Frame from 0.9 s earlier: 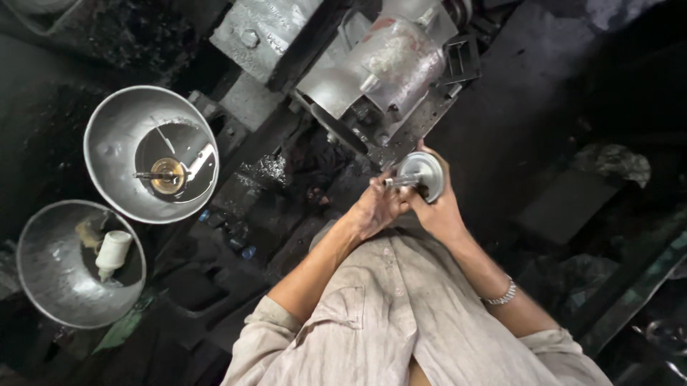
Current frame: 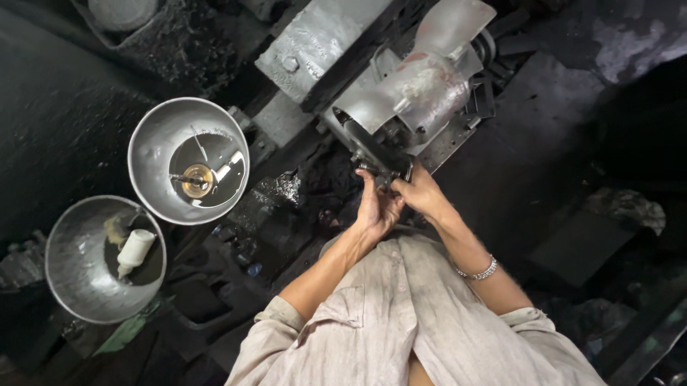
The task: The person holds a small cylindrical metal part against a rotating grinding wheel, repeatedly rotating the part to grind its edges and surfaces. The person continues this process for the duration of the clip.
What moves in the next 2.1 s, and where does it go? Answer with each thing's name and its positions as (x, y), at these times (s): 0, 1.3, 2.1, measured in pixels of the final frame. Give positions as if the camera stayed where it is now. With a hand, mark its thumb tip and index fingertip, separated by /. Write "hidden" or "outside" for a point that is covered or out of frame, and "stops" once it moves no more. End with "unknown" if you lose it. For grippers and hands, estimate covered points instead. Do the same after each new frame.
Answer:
small metal part with round flange and shaft: (389, 170) (393, 176) (413, 183)
left hand: (357, 171)/(399, 177) (351, 176)/(403, 171) (379, 178)/(421, 179)
right hand: (395, 184)/(396, 162) (396, 188)/(404, 157) (415, 196)/(424, 169)

